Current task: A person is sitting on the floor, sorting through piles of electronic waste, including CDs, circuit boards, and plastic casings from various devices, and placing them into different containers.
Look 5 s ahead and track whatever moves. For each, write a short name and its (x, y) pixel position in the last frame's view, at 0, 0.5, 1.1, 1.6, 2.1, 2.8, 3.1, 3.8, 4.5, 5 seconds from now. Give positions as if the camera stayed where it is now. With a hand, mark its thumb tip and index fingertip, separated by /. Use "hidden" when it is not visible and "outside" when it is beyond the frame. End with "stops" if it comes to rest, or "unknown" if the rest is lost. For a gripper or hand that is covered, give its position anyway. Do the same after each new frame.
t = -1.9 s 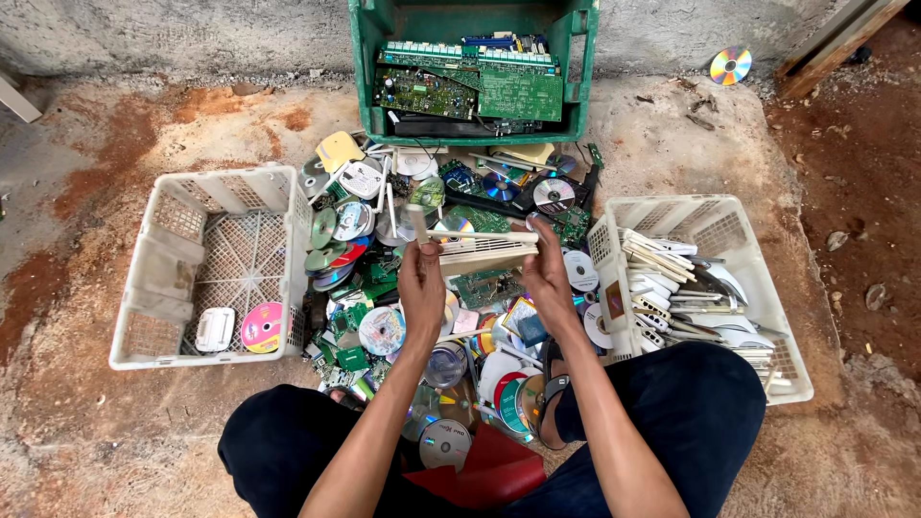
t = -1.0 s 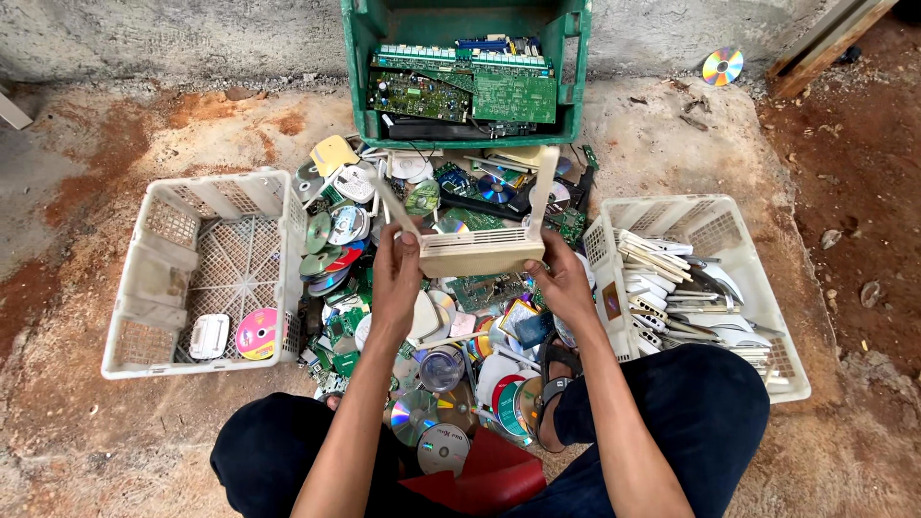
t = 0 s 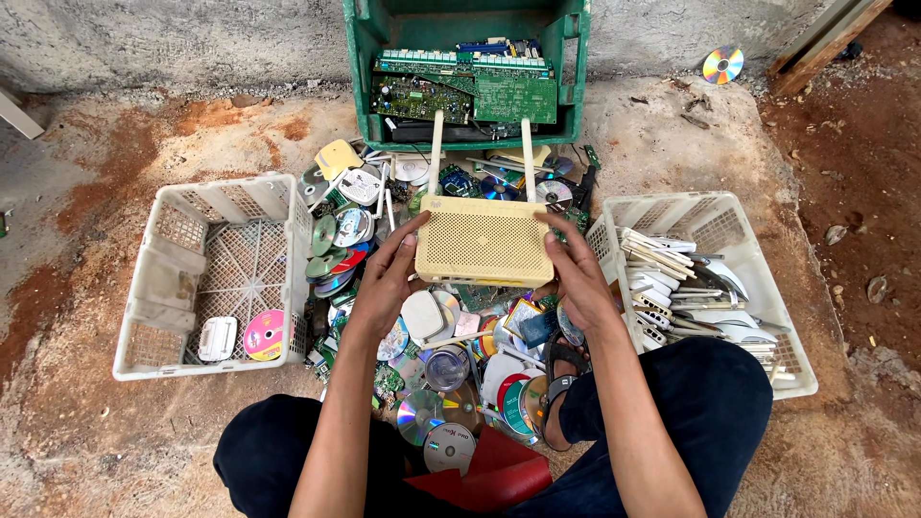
cream router with two antennas: (485, 242) (487, 238) (484, 242) (484, 283) (505, 308) (504, 313) (511, 321) (525, 269) (673, 227) (653, 239)
left hand: (411, 240)/(422, 215) (418, 244)/(425, 215) (412, 247)/(412, 217) (449, 289)/(436, 244) (473, 312)/(460, 240) (481, 312)/(473, 237) (486, 316)/(479, 241) (501, 281)/(504, 242) (535, 302)/(532, 261) (533, 319)/(533, 287)
right hand: (553, 238)/(544, 214) (546, 248)/(541, 212) (566, 244)/(552, 216) (532, 284)/(568, 211) (544, 306)/(581, 228) (550, 312)/(538, 264) (552, 319)/(536, 269) (574, 292)/(567, 235) (721, 246)/(717, 220) (707, 252)/(673, 224)

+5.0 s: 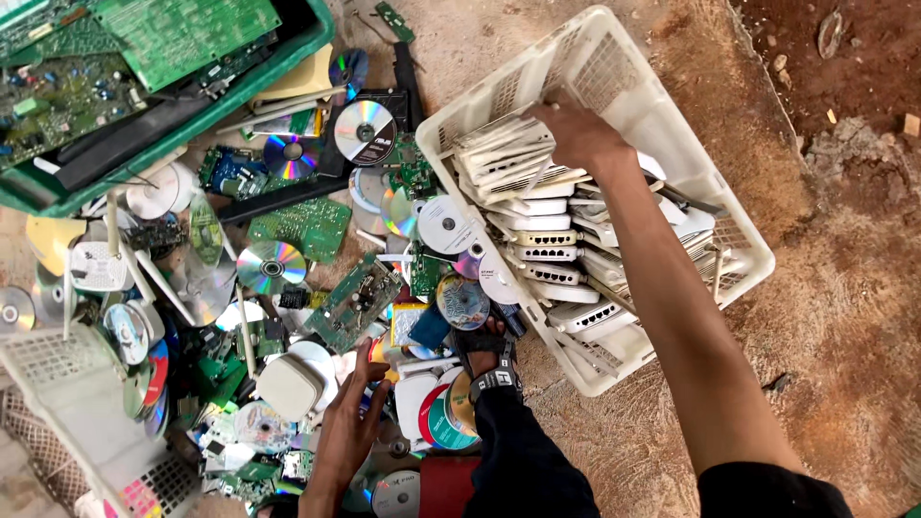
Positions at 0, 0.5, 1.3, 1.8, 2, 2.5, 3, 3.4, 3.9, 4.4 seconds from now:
cream router with two antennas: (507, 148) (518, 132) stops
dusty rectangular green circuit board: (355, 302) (355, 302) (355, 300) (344, 321) (354, 315) (342, 313) (179, 428) outside outside outside
left hand: (386, 387)/(368, 337) (353, 425)/(326, 376) (376, 436)/(373, 408) (355, 444)/(354, 414) (358, 442)/(358, 413) (365, 434)/(362, 405) (101, 481)/(130, 412) outside outside outside
right hand: (581, 151)/(522, 119) (484, 237)/(443, 205) (398, 306)/(372, 282) (361, 323)/(374, 288) (393, 328)/(365, 293) (393, 300)/(351, 292) (192, 416)/(207, 356) (75, 489)/(103, 390) (239, 403)/(227, 364) (216, 424)/(212, 383)

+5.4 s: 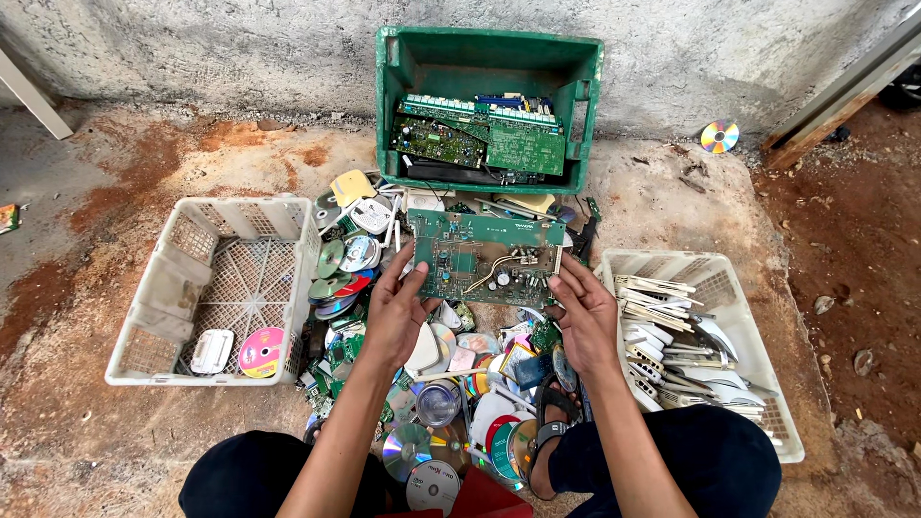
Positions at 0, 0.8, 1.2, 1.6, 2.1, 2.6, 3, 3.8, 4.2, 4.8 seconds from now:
dusty rectangular green circuit board: (485, 259) (489, 231) (521, 131) (538, 123) stops
green circuit board with blue switches: (489, 274) (489, 274) (489, 274) (489, 274) (489, 274) (489, 274) (499, 266) (483, 255) (478, 249) (483, 244)
left hand: (423, 268)/(415, 241) (410, 267)/(413, 246) (392, 276)/(398, 268) (361, 351)/(367, 345) (368, 372)/(374, 370) (409, 311)/(419, 314) (413, 286)/(426, 290) (427, 271)/(418, 255) (424, 269)/(420, 248) (426, 264)/(421, 243)
right hand: (554, 283)/(564, 254) (564, 251)/(560, 239) (571, 153)/(573, 147) (572, 138)/(577, 136) (562, 155)/(554, 133) (519, 305)/(523, 300) (510, 286)/(510, 287) (552, 284)/(550, 282) (546, 284)/(539, 278) (552, 283)/(547, 277)

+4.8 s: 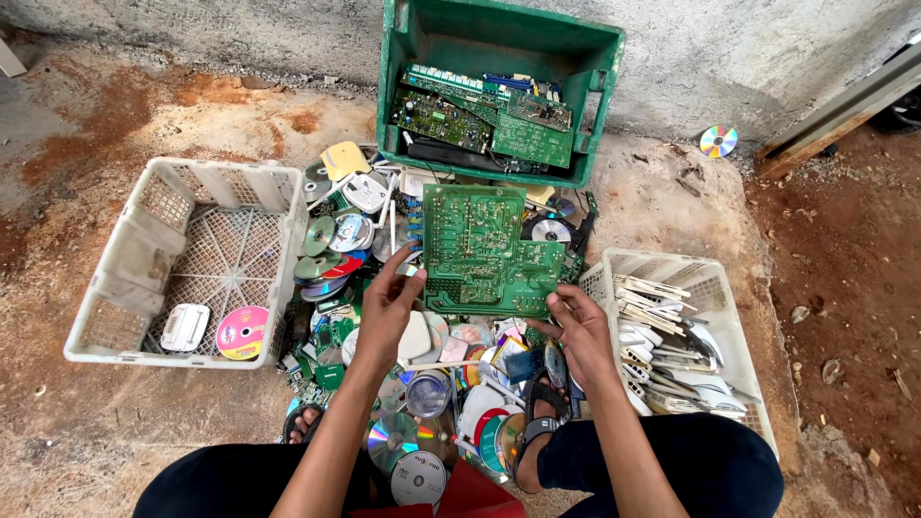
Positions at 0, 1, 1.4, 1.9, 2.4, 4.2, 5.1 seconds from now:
green circuit board with blue switches: (486, 253) (472, 305) (485, 283) (467, 270) (473, 260) (542, 98) (542, 98)
long black bar with yellow stripe: (489, 233) (489, 233) (489, 233) (489, 233) (489, 233) (489, 233) (468, 264)
left hand: (420, 273)/(415, 246) (395, 258)/(422, 265) (406, 266)/(424, 258) (385, 257)/(405, 247) (374, 247)/(412, 242) (366, 357)/(374, 353) (404, 298)/(421, 303)
right hand: (555, 298)/(550, 291) (563, 321)/(544, 297) (562, 316)/(560, 289) (561, 321)/(544, 287) (555, 324)/(547, 296) (549, 178)/(552, 171) (444, 295)/(445, 280)

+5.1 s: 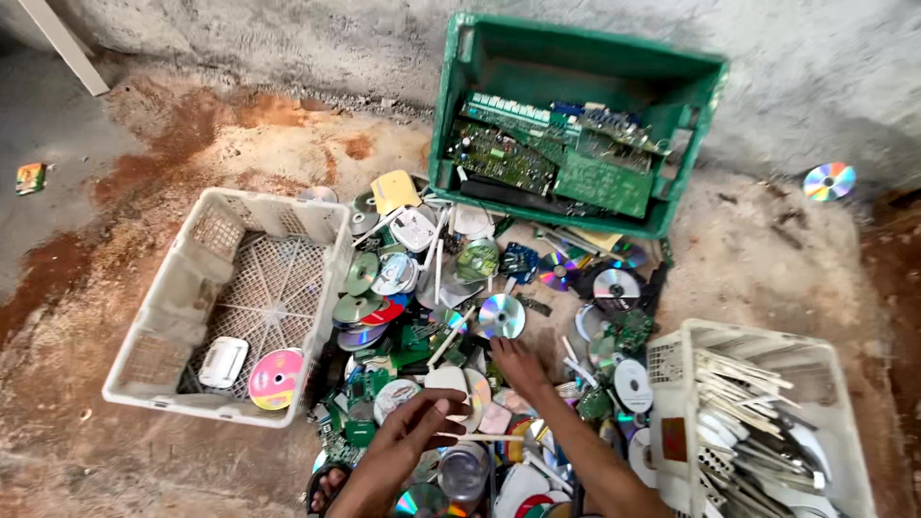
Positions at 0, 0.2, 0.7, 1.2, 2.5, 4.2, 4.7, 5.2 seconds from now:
long black bar with yellow stripe: (523, 337) (516, 346) (580, 440) (568, 459) hidden (555, 81) (527, 161) (527, 161)
left hand: (445, 398)/(465, 401) (431, 379)/(441, 380) (443, 380)/(429, 337) (423, 369)/(420, 335) (399, 365)/(402, 350) unknown
right hand: (491, 353)/(494, 336) (526, 340)/(532, 342) (636, 389)/(637, 401) (669, 396)/(648, 394) (673, 401)/(657, 387) (561, 120)/(576, 136) (550, 161)/(548, 173) (519, 292)/(525, 274)

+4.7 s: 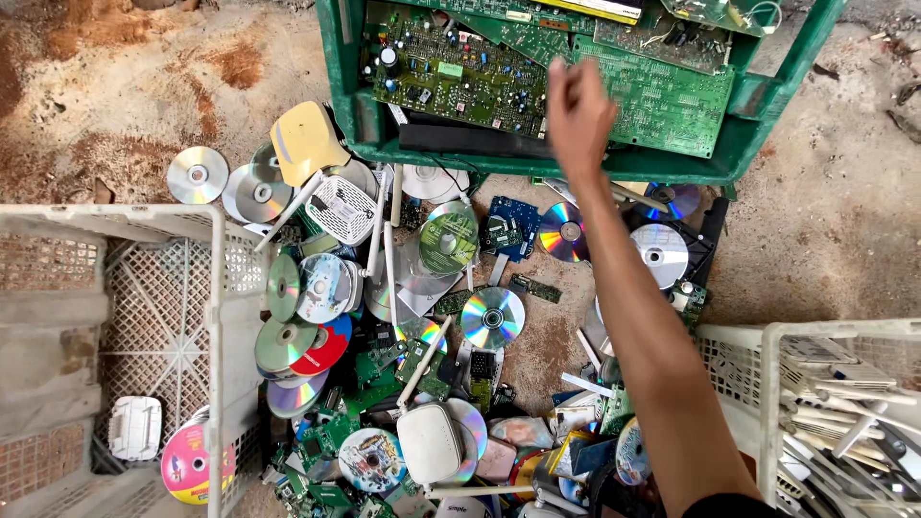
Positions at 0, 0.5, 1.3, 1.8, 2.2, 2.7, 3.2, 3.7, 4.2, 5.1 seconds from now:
small narrow green circuit board: (502, 232) (508, 255) outside outside outside outside outside outside outside (491, 144)
right hand: (559, 66)/(556, 87) (520, 270)/(527, 244) outside outside outside outside outside outside outside (563, 143)/(552, 140)

